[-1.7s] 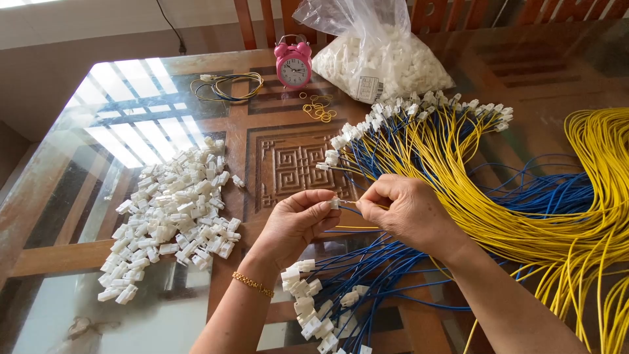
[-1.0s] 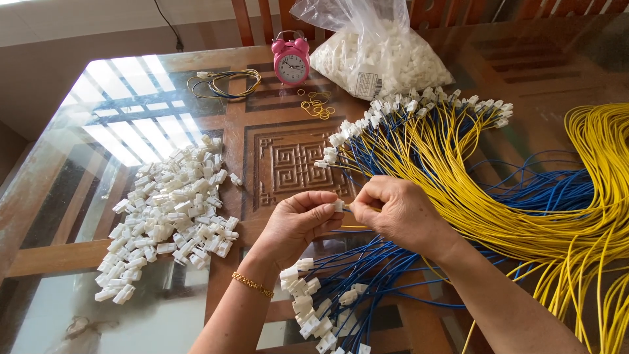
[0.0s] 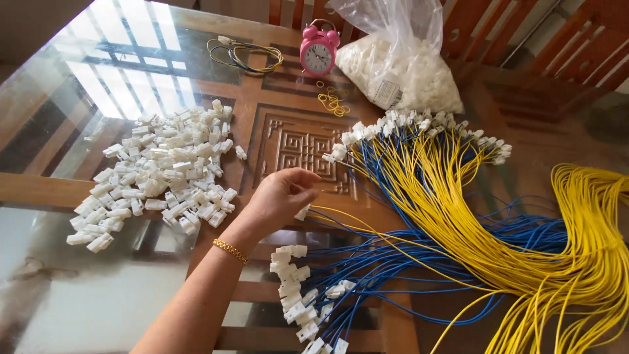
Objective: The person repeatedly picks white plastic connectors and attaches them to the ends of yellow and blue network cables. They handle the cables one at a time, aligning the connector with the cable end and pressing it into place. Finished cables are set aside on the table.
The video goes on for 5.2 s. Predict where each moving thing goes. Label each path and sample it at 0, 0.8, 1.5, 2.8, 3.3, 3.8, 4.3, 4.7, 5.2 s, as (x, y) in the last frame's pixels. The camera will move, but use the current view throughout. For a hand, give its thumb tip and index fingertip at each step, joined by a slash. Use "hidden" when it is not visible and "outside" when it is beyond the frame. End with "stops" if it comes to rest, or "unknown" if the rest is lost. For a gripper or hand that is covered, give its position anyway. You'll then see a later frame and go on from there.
white connector with yellow and blue cables: (303, 211) (303, 199) (307, 199) hidden hidden hidden hidden hidden hidden
white connector with yellow and blue cables: hidden hidden (321, 193) (328, 203) (331, 195) (333, 199) (328, 195) (335, 188) (328, 196)
bunch of blue cables with white connectors: (344, 273) (329, 292) (339, 282) stops
left hand: (319, 197)/(318, 181) (312, 203)/(303, 197) (308, 173)/(328, 183) (330, 196)/(330, 190) (325, 185)/(330, 185) (328, 186)/(330, 190) (323, 184)/(325, 186) (327, 185)/(336, 180) (327, 182)/(335, 181)

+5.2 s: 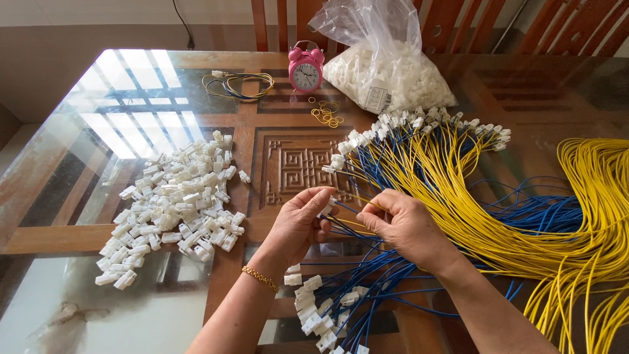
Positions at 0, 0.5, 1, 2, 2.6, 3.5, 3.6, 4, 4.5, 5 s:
white connector with yellow and blue cables: (328, 204) (332, 200) (331, 199) (338, 205) (338, 195) (331, 171) stops
left hand: (326, 191)/(334, 189) (329, 197)/(334, 188) (327, 198)/(335, 188) (337, 205)/(341, 194) (333, 202)/(336, 188) (320, 208)/(324, 203) (320, 208)/(323, 201) (323, 208)/(325, 202) (323, 205)/(329, 197) (318, 196)/(326, 193)
right hand: (360, 216)/(362, 221) (364, 202)/(356, 208) (368, 207)/(364, 213) (363, 208)/(361, 216) (365, 195)/(362, 202) outside outside outside (366, 208)/(368, 204) (350, 210)/(351, 209)

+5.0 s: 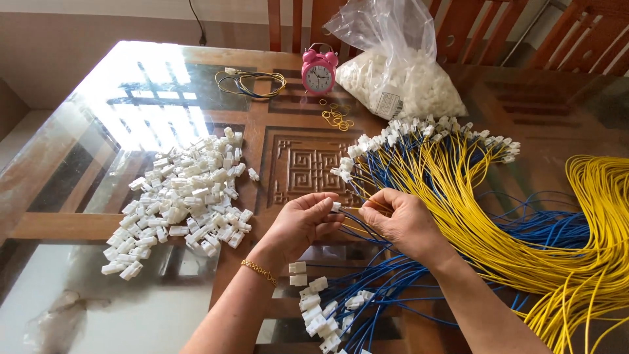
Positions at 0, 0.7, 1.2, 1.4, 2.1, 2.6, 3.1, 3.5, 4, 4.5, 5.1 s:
white connector with yellow and blue cables: (335, 206) (337, 208) (339, 208) (339, 209) (351, 213) (378, 176) stops
white connector with yellow and blue cables: hidden hidden hidden hidden hidden (323, 203) (334, 202) (336, 203) (338, 203) stops
left hand: (329, 198)/(336, 196) (330, 199)/(336, 197) (330, 201)/(337, 197) (332, 202)/(337, 198) (342, 209)/(344, 202) (323, 199)/(329, 186) (329, 200)/(335, 188) (332, 205)/(338, 190) (334, 205)/(339, 191) stops
right hand: (361, 214)/(362, 212) (366, 207)/(365, 215) (368, 206)/(366, 219) (368, 209)/(367, 222) (359, 209)/(359, 219) (383, 182)/(381, 179) (363, 210)/(360, 213) (367, 211)/(362, 218) (369, 210)/(366, 218) (371, 206)/(365, 221) (371, 208)/(369, 223)

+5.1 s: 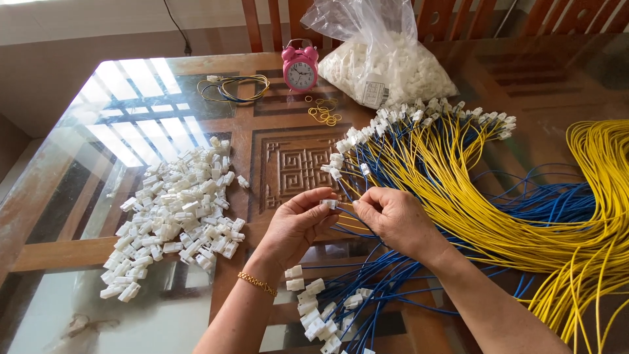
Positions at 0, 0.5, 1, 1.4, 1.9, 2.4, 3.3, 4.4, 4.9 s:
white connector with yellow and blue cables: hidden hidden hidden hidden hidden hidden hidden (313, 217) (315, 199)
white connector with yellow and blue cables: (329, 205) (334, 208) (336, 210) (334, 206) (337, 208) (334, 207) (339, 210) (346, 170) (346, 170)
bunch of blue cables with white connectors: (355, 287) (355, 287) (355, 287) (355, 287) (355, 287) (355, 287) (355, 287) (355, 287) (349, 299)
left hand: (325, 207)/(330, 190) (333, 212)/(336, 195) (338, 214)/(342, 199) (335, 210)/(339, 195) (339, 210)/(341, 197) (333, 209)/(336, 197) (338, 211)/(339, 199) (303, 191)/(307, 182) (343, 217)/(347, 209)
right hand: (359, 204)/(359, 219) (353, 208)/(356, 221) (357, 207)/(357, 221) (358, 207)/(355, 219) (360, 206)/(358, 215) (369, 206)/(367, 214) (361, 210)/(363, 217) (385, 209)/(376, 204) (359, 282)/(355, 265)

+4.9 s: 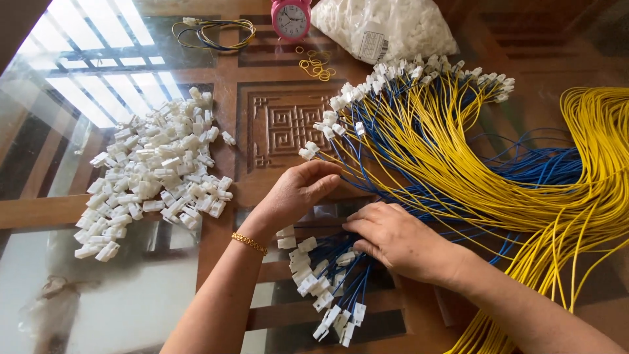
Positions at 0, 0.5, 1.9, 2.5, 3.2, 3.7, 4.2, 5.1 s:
bunch of blue cables with white connectors: (342, 258) (348, 256) (357, 274) (364, 272) (374, 270) (371, 260) (360, 255) (342, 247)
blue cable with white connector: hidden hidden hidden hidden (381, 282) (384, 276) (372, 238) (387, 349)
left hand: (338, 175)/(341, 167) (360, 250)/(338, 233) (339, 250)/(324, 228) (333, 197)/(328, 189) (358, 294)/(366, 257) (358, 271)/(361, 275) (339, 278)/(341, 279) (301, 270)/(318, 236)
right hand: (353, 241)/(348, 224) (365, 208)/(371, 211) (401, 284)/(400, 257) (421, 270)/(422, 273) (421, 272)/(417, 272) (431, 255)/(428, 261) (417, 251)/(411, 245) (415, 315)/(404, 294)

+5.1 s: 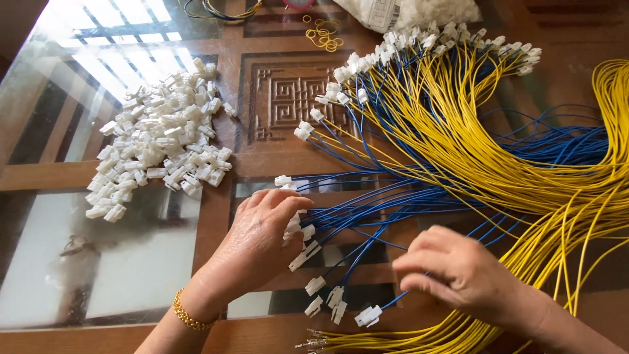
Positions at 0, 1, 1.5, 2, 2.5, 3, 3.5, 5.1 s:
bunch of blue cables with white connectors: (334, 218) (345, 222) stops
blue cable with white connector: (369, 316) (346, 272) stops
bundle of yellow cables with bare terminals: (521, 265) (495, 287) (495, 310) (496, 315) (482, 320) (505, 338) (509, 337) (416, 200)
left hand: (293, 238)/(312, 206) (354, 265)/(341, 252) (361, 276)/(357, 278) (362, 281)/(352, 270) (331, 264)/(338, 257) (341, 290)/(350, 278) (354, 296)/(359, 287) (366, 115)/(415, 108)
right hand: (402, 287)/(393, 267) (434, 337)/(444, 334) (397, 353)/(416, 347) outside/(405, 350) outside/(391, 328) outside outside (408, 216)/(423, 218)

